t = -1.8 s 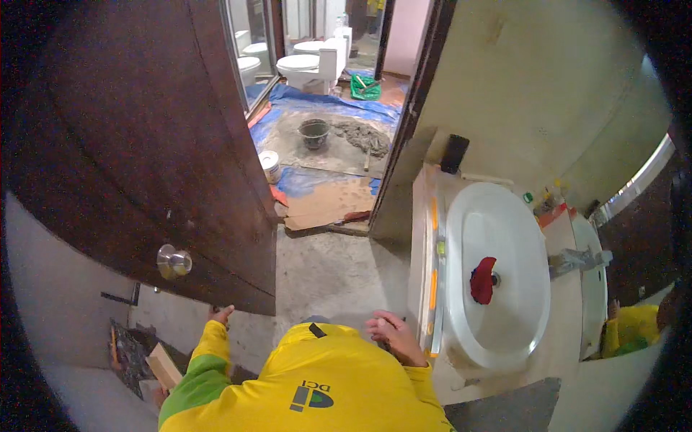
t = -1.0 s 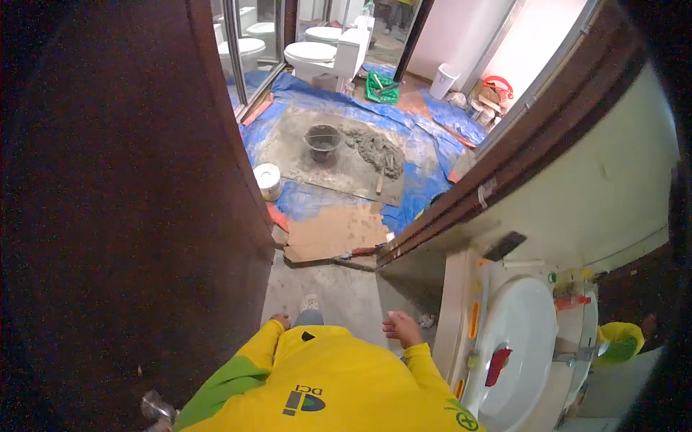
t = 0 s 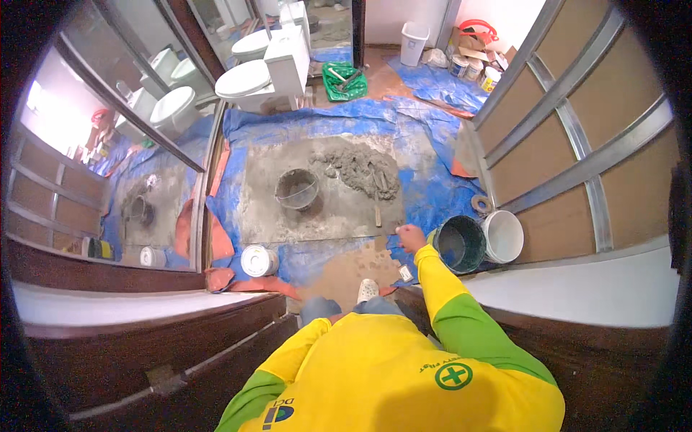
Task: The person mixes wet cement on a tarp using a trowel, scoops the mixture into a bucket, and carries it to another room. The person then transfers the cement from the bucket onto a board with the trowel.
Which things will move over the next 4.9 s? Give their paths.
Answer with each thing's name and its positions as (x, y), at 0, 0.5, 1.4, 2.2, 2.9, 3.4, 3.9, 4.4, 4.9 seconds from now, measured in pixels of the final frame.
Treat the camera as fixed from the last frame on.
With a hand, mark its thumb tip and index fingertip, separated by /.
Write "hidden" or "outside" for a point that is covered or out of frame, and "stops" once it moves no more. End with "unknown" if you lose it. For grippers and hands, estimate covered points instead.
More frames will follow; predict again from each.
black cement-stained bucket with wire handle: (297, 190) (297, 190) (293, 183) (319, 194) (308, 197) (311, 200) (304, 189) (299, 187) (301, 196)
small blue plastic scoop: hidden hidden hidden hidden (452, 225) (328, 189) (352, 185) (375, 165) (435, 192)
left hand: (349, 326)/(352, 320) (335, 279)/(342, 278) (300, 196)/(293, 188) (316, 219)/(316, 214) (353, 227)/(352, 228) (325, 217)/(325, 219) (309, 197)/(306, 196) (304, 195)/(298, 197) (323, 213)/(319, 215)
right hand: (395, 233)/(397, 239) (427, 306)/(429, 300) (452, 249)/(455, 252) (450, 277)/(452, 276) (452, 221)/(457, 216) (329, 187)/(327, 182) (351, 183)/(348, 181) (373, 160)/(373, 160) (430, 190)/(439, 188)

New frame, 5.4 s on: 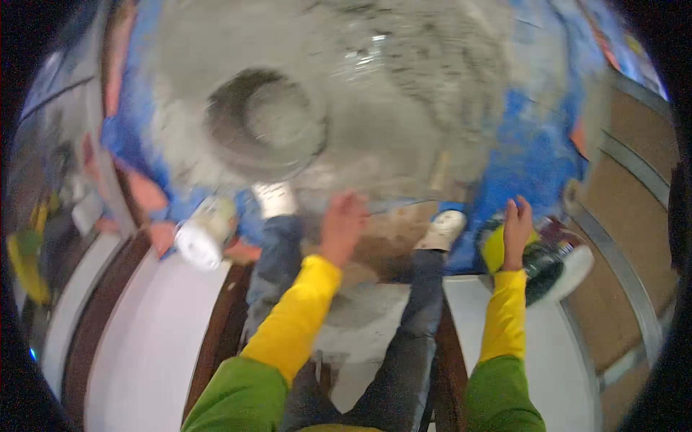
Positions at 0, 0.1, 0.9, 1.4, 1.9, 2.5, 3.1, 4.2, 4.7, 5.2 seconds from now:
black cement-stained bucket with wire handle: (267, 123) (266, 122) (254, 118) (228, 117) (240, 147) stops
wooden-handled trowel: (444, 151) (444, 151) (452, 121) (448, 38) (429, 58) (460, 146) (398, 81) (399, 56) (440, 114) (419, 58)
left hand: (361, 202)/(359, 195) (370, 208)/(366, 200) (268, 142)/(256, 143) (226, 108)/(228, 104) (172, 152)/(147, 125) (162, 273)/(121, 234) (222, 146)/(195, 123) (210, 166)/(166, 147) (200, 209)/(147, 165) (349, 315)/(347, 284)
right hand: (517, 204)/(529, 202) (459, 179)/(466, 172) (429, 150)/(437, 148) (454, 92)/(467, 83) (443, 102)/(450, 97) (450, 196)/(452, 194) (393, 121)/(406, 114) (382, 88)/(390, 93) (451, 145)/(457, 132) (411, 97)/(413, 93)

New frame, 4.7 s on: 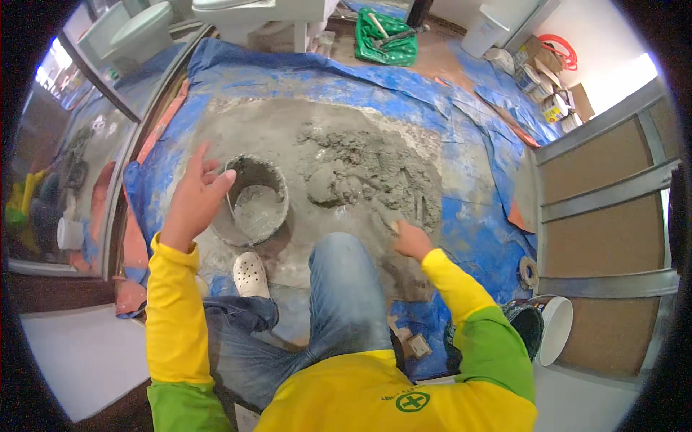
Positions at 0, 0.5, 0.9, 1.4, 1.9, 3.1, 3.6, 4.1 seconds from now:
wooden-handled trowel: (387, 219) (372, 185) (393, 220) (368, 151) (355, 192) (369, 183) (395, 148) (358, 155)
left hand: (233, 177)/(209, 148) (312, 305)/(312, 267) (328, 306)/(332, 268) (316, 340)/(319, 303) (339, 322)/(346, 285) (348, 324)/(357, 290) (340, 344)/(351, 304) (323, 343)/(332, 311)
right hand: (397, 237)/(400, 227) (366, 214)/(368, 212) (395, 240)/(401, 229) (372, 165)/(374, 173) (377, 214)/(379, 204) (386, 200)/(385, 189) (403, 172)/(406, 163) (387, 165)/(380, 153)

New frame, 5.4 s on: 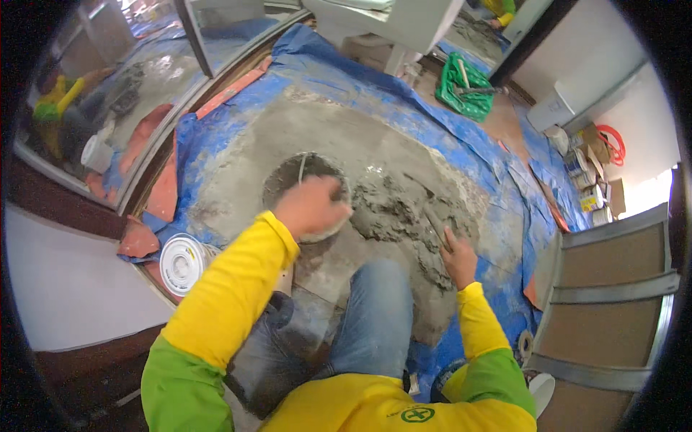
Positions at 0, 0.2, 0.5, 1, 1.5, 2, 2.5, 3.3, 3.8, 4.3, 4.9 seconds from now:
black cement-stained bucket with wire handle: (306, 189) (306, 202) (285, 194) (179, 160) (168, 179) (166, 173) (181, 178) (157, 194) (156, 185) (164, 159) (167, 163)
wooden-handled trowel: (434, 219) (420, 239) (428, 241) (295, 223) (330, 241) (260, 244) (301, 273) (313, 208) (233, 218) (291, 202) (282, 168)
left hand: (344, 213)/(331, 186) (318, 180)/(296, 166) (261, 144)/(260, 153) (146, 129)/(153, 129) (130, 153)/(132, 156) (121, 147)/(124, 150) (134, 141)/(137, 144) (110, 167)/(112, 170) (117, 154)/(116, 157) (122, 137)/(122, 140) (125, 132)/(126, 135)
right hand: (442, 252)/(443, 231) (424, 261)/(432, 243) (423, 271)/(435, 256) (300, 238)/(303, 236) (325, 255)/(323, 261) (272, 257)/(270, 262) (320, 273)/(322, 281) (318, 220)/(317, 227) (249, 219)/(250, 224) (287, 215)/(284, 220) (286, 176)/(283, 182)

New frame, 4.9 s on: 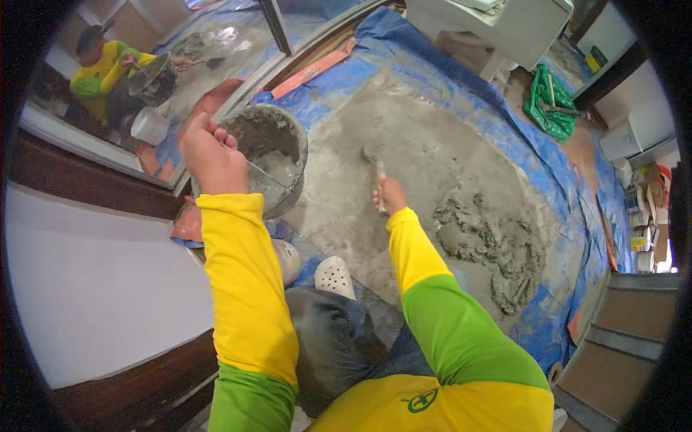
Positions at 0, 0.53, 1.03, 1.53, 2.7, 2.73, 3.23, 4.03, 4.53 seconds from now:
black cement-stained bucket with wire handle: (258, 160) (279, 153) (279, 158) (258, 166) (251, 158) (252, 157) (262, 140) (259, 124) (286, 102)
wooden-handled trowel: (377, 167) (320, 231) (415, 213) (392, 208) (298, 215) (299, 210) (409, 177) (364, 138) (454, 188)
left hand: (201, 117)/(201, 121) (222, 96)/(224, 101) (218, 102)/(219, 105) (200, 112)/(200, 114) (202, 110)/(203, 113) (201, 110)/(203, 114) (212, 102)/(214, 106) (228, 88)/(230, 91) (253, 76)/(255, 79)
right hand: (381, 177)/(376, 182) (341, 240)/(339, 241) (410, 230)/(406, 231) (398, 222)/(392, 225) (320, 216)/(321, 219) (313, 212)/(314, 217) (409, 189)/(403, 192) (368, 145)/(365, 149) (436, 199)/(434, 197)

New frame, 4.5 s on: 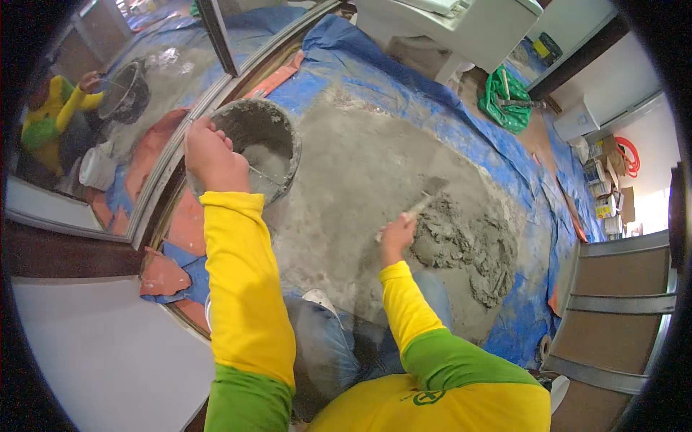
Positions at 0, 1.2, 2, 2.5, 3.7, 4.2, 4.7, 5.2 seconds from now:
black cement-stained bucket with wire handle: (251, 153) (312, 203) (327, 233) (327, 233) (294, 206) (326, 223) (335, 228) (335, 228)
wooden-handled trowel: (422, 202) (466, 227) (421, 190) (394, 284) (491, 278) (459, 254) (486, 260) (464, 240)
left hand: (203, 117)/(205, 120) (270, 155)/(270, 160) (282, 233)/(258, 213) (295, 239)/(257, 215) (279, 188)/(265, 182) (307, 201)/(305, 199) (418, 252)/(390, 206) (467, 378)/(473, 352)
right hand: (405, 215)/(403, 214) (453, 234)/(445, 232) (413, 195)/(407, 198) (413, 295)/(407, 287) (483, 307)/(484, 296) (452, 284)/(459, 271) (486, 279)/(490, 263) (464, 254)/(460, 244)

